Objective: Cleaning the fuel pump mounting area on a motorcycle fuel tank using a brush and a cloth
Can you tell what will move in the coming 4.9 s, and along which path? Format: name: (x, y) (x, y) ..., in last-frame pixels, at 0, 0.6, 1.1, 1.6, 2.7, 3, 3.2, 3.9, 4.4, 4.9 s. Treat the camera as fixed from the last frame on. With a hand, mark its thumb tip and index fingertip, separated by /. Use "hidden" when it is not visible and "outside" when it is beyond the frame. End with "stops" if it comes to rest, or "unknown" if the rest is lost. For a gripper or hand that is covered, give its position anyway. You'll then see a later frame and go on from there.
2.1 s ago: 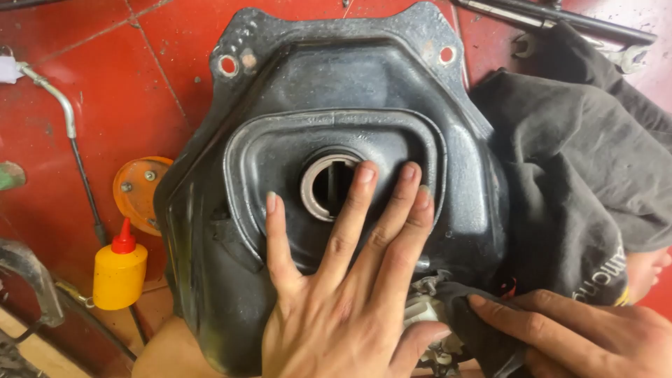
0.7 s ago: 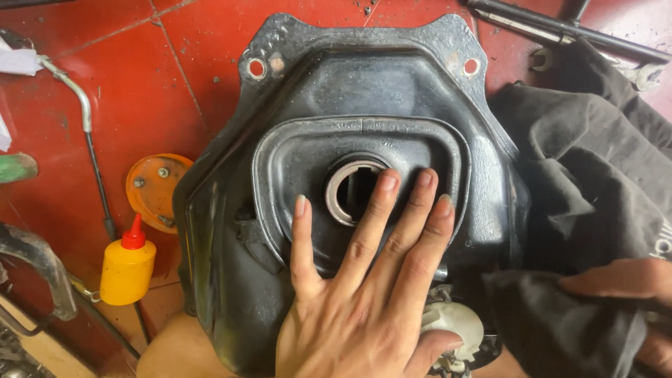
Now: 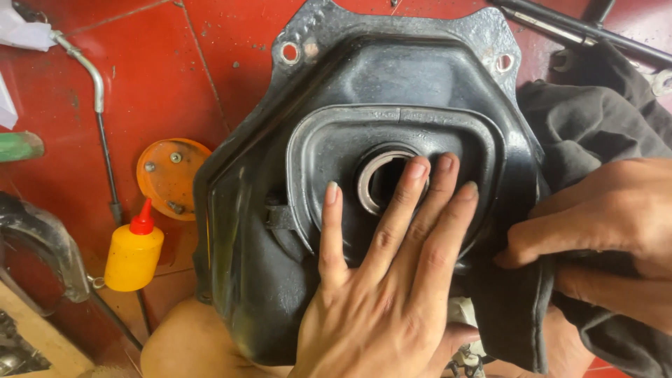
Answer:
black motorcycle fuel tank: (373, 194) (365, 201) (364, 201) (367, 192) (427, 203) (432, 208) (428, 204) (437, 214) (449, 215) (452, 216)
dark grey cloth: (593, 189) (596, 193) (604, 197) (593, 196) (596, 222) (594, 222) (602, 223) (596, 232) stops
left hand: (476, 332)/(464, 191) (474, 334)/(451, 192) (477, 337)/(449, 191) (474, 331)/(452, 184) (503, 329)/(469, 177) (514, 329)/(468, 176) (509, 327)/(471, 170) (514, 330)/(463, 173) (531, 333)/(468, 173) (532, 328)/(462, 170)
right hand: (592, 280)/(515, 271) (635, 271)/(561, 269) (596, 296)/(556, 281) (574, 292)/(536, 270) (586, 345)/(559, 315) (586, 350)/(558, 322) (585, 362)/(560, 337) outside/(541, 342) outside/(530, 359) outside/(532, 348)

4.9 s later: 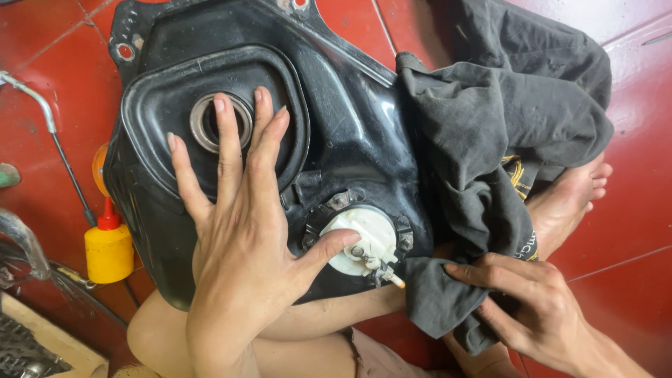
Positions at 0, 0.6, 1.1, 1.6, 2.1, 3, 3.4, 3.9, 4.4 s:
black motorcycle fuel tank: (267, 152) (255, 155) (255, 153) (253, 152) (249, 160) (264, 160) (269, 157) (258, 150) (258, 150)
right hand: (476, 299)/(451, 269) (477, 299)/(453, 267) (476, 302)/(453, 270) (464, 316)/(440, 287) (463, 311)/(442, 279) (497, 281)/(481, 255) (478, 265)/(462, 248) (486, 244)/(469, 238) (469, 257)/(452, 244)

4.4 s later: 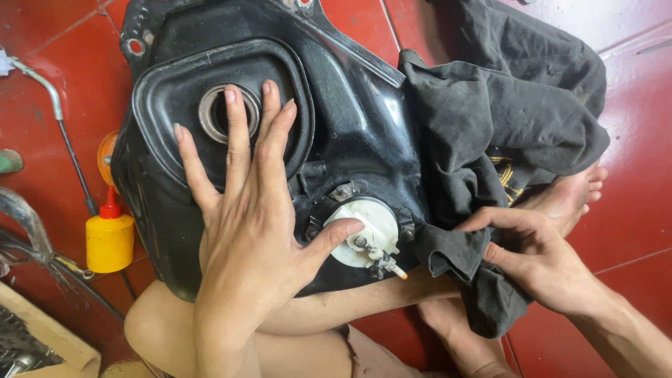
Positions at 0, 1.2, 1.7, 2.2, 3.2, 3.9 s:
black motorcycle fuel tank: (269, 143) (285, 150) (288, 147) (286, 143) (279, 146) (265, 157)
left hand: (373, 224)/(285, 106) (372, 226)/(275, 112) (371, 225)/(279, 112) (373, 223)/(280, 109) (369, 222)/(273, 111) (361, 210)/(263, 111)
right hand: (471, 254)/(454, 242) (480, 261)/(459, 237) (489, 264)/(468, 236) (479, 260)/(464, 247) (485, 258)/(466, 238) (443, 314)/(430, 291)

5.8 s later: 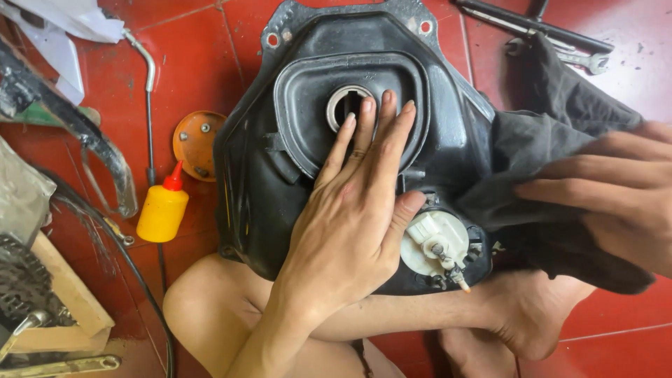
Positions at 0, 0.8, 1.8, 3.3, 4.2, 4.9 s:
black motorcycle fuel tank: (355, 152) (363, 147) (344, 139) (329, 153) stops
dark grey cloth: (562, 168) (568, 164) (533, 135) (518, 134) (517, 140) (511, 134)
left hand: (417, 198)/(404, 108) (413, 195)/(397, 104) (392, 184)/(386, 97) (373, 171)/(357, 97) stops
right hand: (585, 214)/(529, 186) (546, 224)/(493, 200) (504, 149)/(467, 153) (462, 170)/(462, 181) (501, 205)/(452, 195) (495, 196)/(459, 186)

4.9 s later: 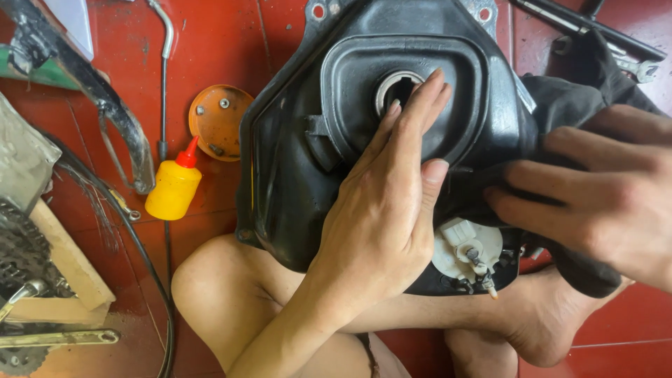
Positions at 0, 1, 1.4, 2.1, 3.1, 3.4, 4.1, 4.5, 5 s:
black motorcycle fuel tank: (388, 142) (420, 181) (423, 183) (423, 171) (385, 157) (394, 152) (391, 143) (386, 143) (385, 140)
dark grey cloth: (567, 142) (609, 194) (644, 189) (633, 207) (625, 174) stops
left hand: (436, 168)/(435, 80) (498, 214)/(504, 101) (470, 191)/(488, 105) (450, 163)/(438, 74) (504, 179)/(419, 58) (487, 169)/(442, 46) (455, 217)/(451, 81) stops
right hand: (539, 205)/(503, 191) (656, 252)/(665, 217) outside outside (590, 290)/(582, 257) (629, 256)/(658, 193) (587, 268)/(558, 216) (589, 249)/(558, 210) (639, 242)/(610, 182)

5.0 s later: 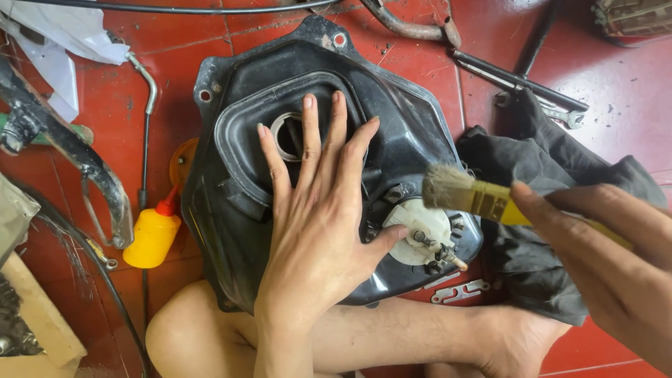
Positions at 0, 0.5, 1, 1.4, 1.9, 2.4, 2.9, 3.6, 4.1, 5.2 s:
black motorcycle fuel tank: (329, 171) (332, 164) (337, 161) (338, 157) (338, 159) (338, 158) (338, 157) (337, 158) (338, 154) (322, 178)
yellow-handled paintbrush: (509, 207) (530, 218) (535, 209) (556, 179) (536, 221) (536, 193) (518, 205) (517, 240) (559, 306) (423, 324)
right hand: (556, 241)/(517, 191) (584, 257)/(544, 233) (631, 234)/(613, 217) (630, 200)/(606, 186) (605, 275)/(566, 245) (600, 251)/(578, 220) (569, 266)/(581, 237) (566, 276)/(541, 259) (598, 320)/(590, 346) (436, 352)/(445, 328)

